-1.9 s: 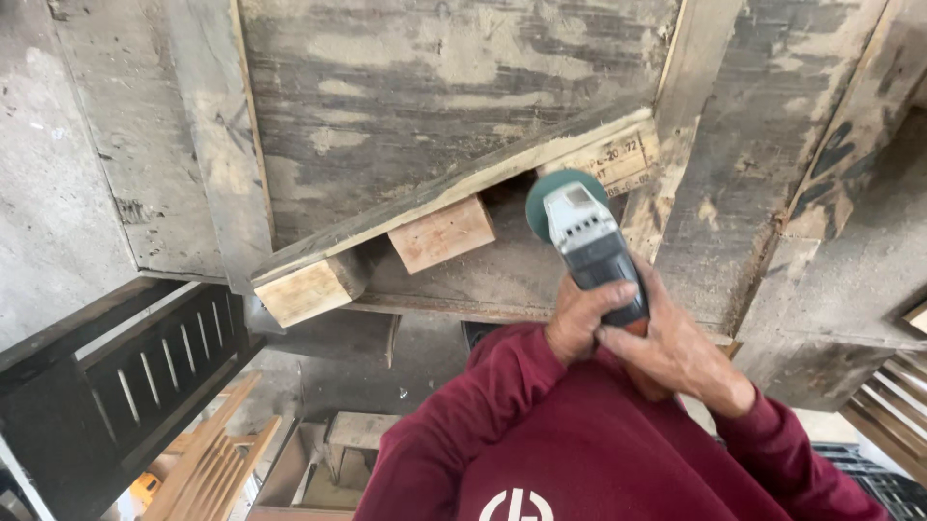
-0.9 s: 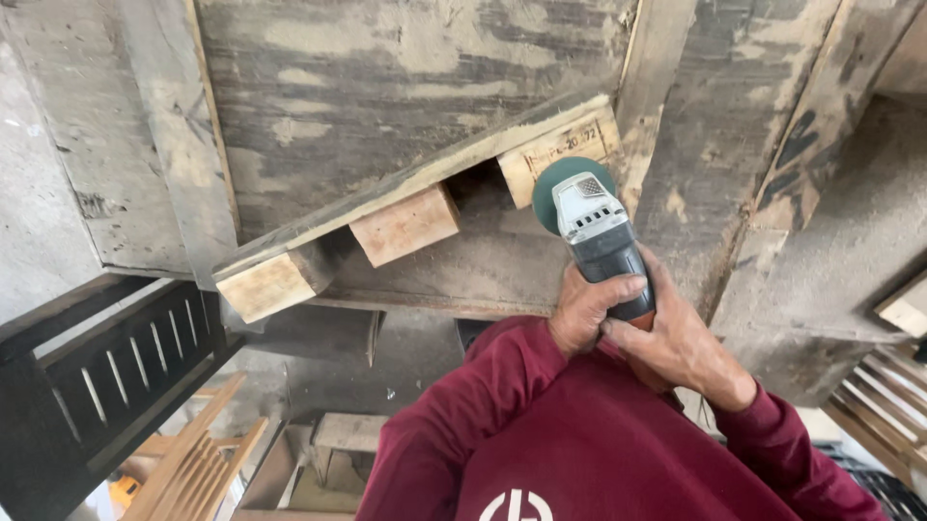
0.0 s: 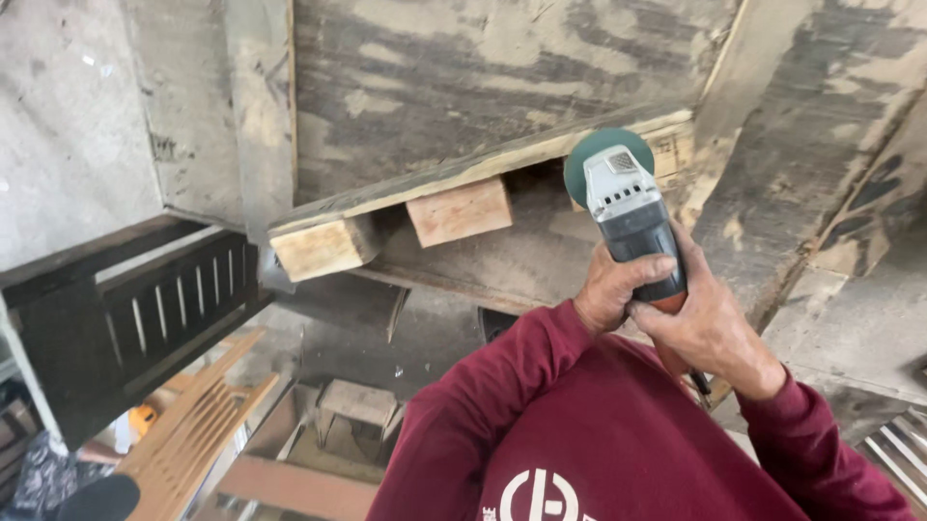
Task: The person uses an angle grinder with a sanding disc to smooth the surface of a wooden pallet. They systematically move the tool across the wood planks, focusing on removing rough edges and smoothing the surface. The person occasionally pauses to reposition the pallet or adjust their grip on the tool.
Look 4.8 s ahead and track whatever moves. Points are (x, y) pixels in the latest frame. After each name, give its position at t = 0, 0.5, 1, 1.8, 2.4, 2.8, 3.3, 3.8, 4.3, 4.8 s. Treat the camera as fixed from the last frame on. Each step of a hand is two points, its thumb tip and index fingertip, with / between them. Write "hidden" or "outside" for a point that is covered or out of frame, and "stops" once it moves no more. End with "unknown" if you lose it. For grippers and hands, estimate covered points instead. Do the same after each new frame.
angle grinder with green sanding disc: (636, 232) (611, 220) (702, 205) (695, 216) (717, 235) (705, 246) (688, 242) (672, 248) (672, 256) (697, 257)
left hand: (665, 267)/(669, 242) (640, 250)/(644, 225) (731, 242)/(733, 211) (728, 248)/(729, 217) (755, 269)/(753, 240) (746, 273)/(750, 241) (723, 283)/(724, 253) (706, 281)/(706, 257) (707, 292)/(706, 266) (728, 292)/(731, 262)
right hand: (641, 308)/(678, 222) (619, 296)/(655, 209) (692, 282)/(747, 193) (686, 293)/(732, 207) (701, 313)/(760, 233) (697, 314)/(745, 234) (676, 319)/(723, 250) (661, 327)/(706, 244) (665, 333)/(704, 257) (687, 333)/(727, 255)

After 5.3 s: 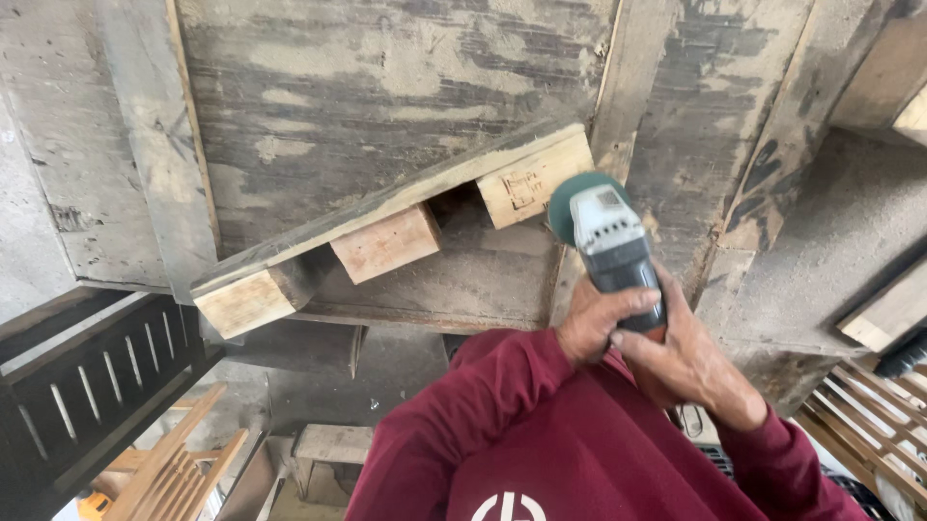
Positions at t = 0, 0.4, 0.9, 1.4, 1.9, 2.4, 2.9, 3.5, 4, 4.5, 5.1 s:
angle grinder with green sanding disc: (618, 265) (624, 255) (622, 267) (593, 276) (542, 304) (593, 285) (642, 264) (547, 302) (592, 285) (583, 281) (545, 292)
left hand: (650, 289)/(649, 264) (657, 293)/(654, 270) (650, 295)/(647, 268) (618, 313)/(618, 283) (564, 339)/(569, 312) (616, 318)/(618, 286) (662, 300)/(664, 271) (574, 329)/(576, 296) (617, 317)/(616, 287) (610, 316)/(609, 294) (576, 317)/(573, 298)
right hand: (616, 330)/(651, 252) (624, 331)/(660, 256) (621, 335)/(651, 262) (594, 350)/(624, 268) (540, 372)/(575, 294) (591, 350)/(626, 273) (634, 333)/(677, 256) (553, 367)/(586, 281) (588, 353)/(624, 273) (586, 353)/(606, 278) (557, 358)/(563, 285)

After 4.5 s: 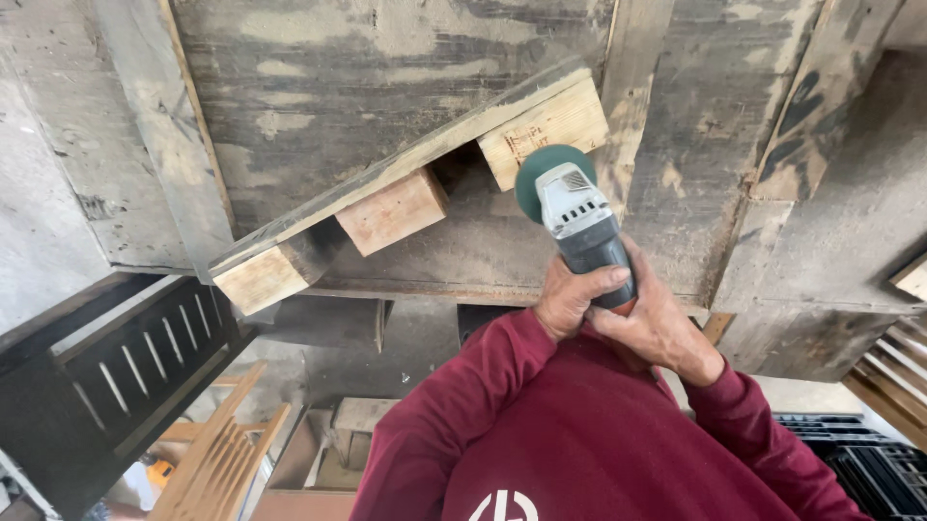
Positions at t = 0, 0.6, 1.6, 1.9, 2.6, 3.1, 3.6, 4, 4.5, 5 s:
angle grinder with green sanding disc: (591, 245) (550, 259) (549, 263) (526, 276) (529, 252) (516, 233) (530, 222) (534, 224) (519, 233) (508, 239)
left hand: (620, 279)/(619, 256) (583, 282)/(580, 263) (579, 291)/(578, 269) (554, 302)/(554, 280) (552, 275)/(562, 252) (540, 266)/(547, 245) (555, 252)/(563, 232) (561, 254)/(568, 233) (545, 254)/(550, 233) (538, 254)/(541, 230)
right hand: (597, 320)/(617, 240) (565, 326)/(570, 250) (556, 332)/(570, 250) (531, 343)/(547, 261) (532, 324)/(569, 238) (525, 312)/(551, 230) (535, 299)/(569, 220) (538, 304)/(561, 221) (524, 302)/(552, 217) (517, 300)/(532, 211)

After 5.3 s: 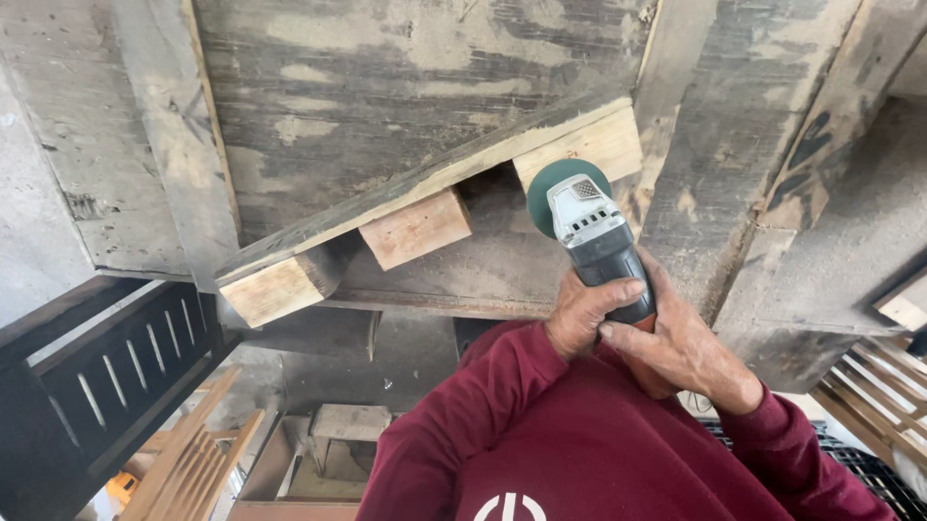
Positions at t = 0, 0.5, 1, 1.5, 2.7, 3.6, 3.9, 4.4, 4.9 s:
angle grinder with green sanding disc: (603, 253) (620, 266) (633, 257) (623, 263) (625, 285) (672, 305) (639, 289) (563, 220) (550, 204)
left hand: (634, 290)/(635, 267) (651, 288)/(648, 256) (664, 290)/(663, 266) (658, 298)/(655, 266) (653, 311)/(652, 280) (628, 327)/(618, 291) (542, 344)/(532, 306) (510, 338)/(508, 319) (484, 339)/(481, 293)
right hand: (607, 335)/(630, 252) (618, 332)/(645, 249) (634, 333)/(657, 251) (628, 338)/(654, 257) (628, 352)/(650, 270) (640, 345)/(660, 292) (601, 327)/(625, 271) (532, 245)/(542, 212) (518, 238)/(537, 198)

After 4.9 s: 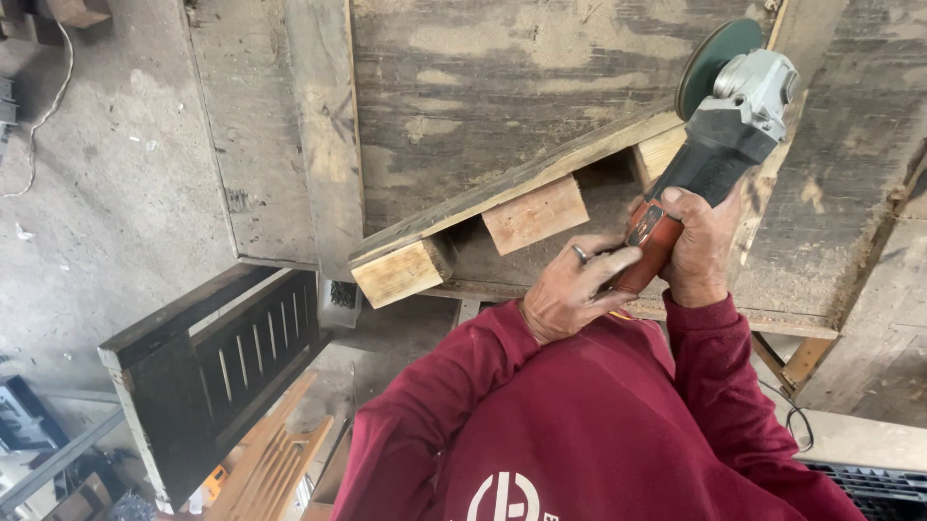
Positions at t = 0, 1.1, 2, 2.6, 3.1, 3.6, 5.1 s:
angle grinder with green sanding disc: (711, 162) (765, 139) (780, 186) (715, 188) (731, 194) (795, 178) (815, 101)
wooden pallet section with three blocks: (535, 195) (520, 147) (497, 119) (487, 87) (489, 101) (510, 79) (577, 33)
left hand: (628, 300)/(636, 250) (551, 192)/(510, 124) (520, 141)/(468, 54) (501, 78)/(459, 22) (527, 118)/(503, 24) (521, 5)/(454, 37) (613, 59)/outside
right hand: (678, 194)/(690, 162) (725, 176)/(747, 146) (740, 218)/(746, 189) (677, 215)/(695, 178) (696, 217)/(713, 177) (759, 206)/(768, 168) (783, 131)/(774, 107)

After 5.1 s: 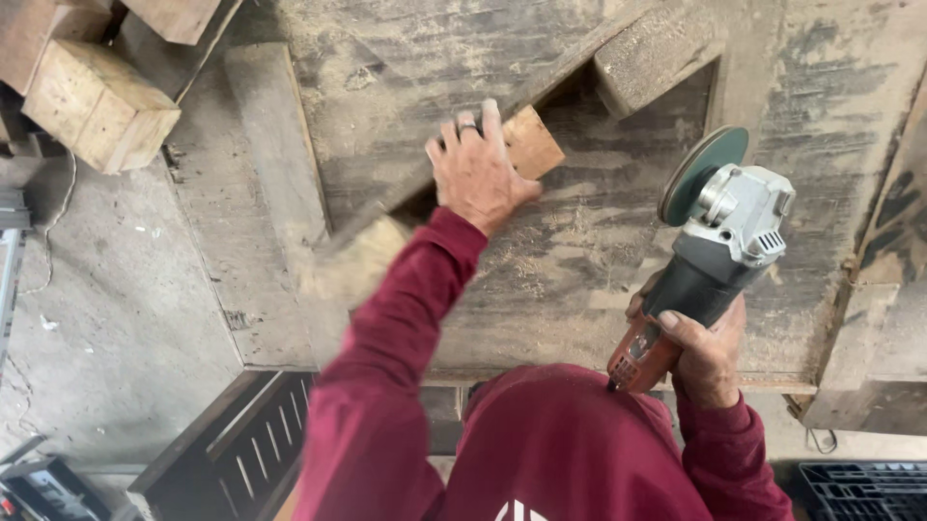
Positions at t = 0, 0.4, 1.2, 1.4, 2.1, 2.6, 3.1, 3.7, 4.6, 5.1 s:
angle grinder with green sanding disc: (700, 275) (688, 272) (671, 391) (734, 410) (816, 397) (899, 400) (918, 385) (878, 374) (496, 427) (473, 392)
wooden pallet section with three blocks: (510, 145) (520, 144) (499, 258) (490, 263) (483, 273) (483, 289) (495, 298) (508, 291) (450, 393) (422, 374)
left hand: (537, 186)/(483, 102) (519, 183)/(493, 113) (492, 327)/(460, 263) (502, 335)/(456, 264) (649, 234)/(635, 156) (663, 294)/(654, 206) (669, 292)/(676, 214) (719, 305)/(684, 233) outside (374, 375)/(353, 363)
right hand: (666, 313)/(671, 266) (657, 314)/(666, 267) (639, 433)/(653, 386) (700, 448)/(723, 385) (781, 430)/(807, 358) (867, 443)/(873, 367) (878, 421)/(877, 349) (855, 421)/(863, 357) (493, 473)/(496, 405) (463, 426)/(481, 381)

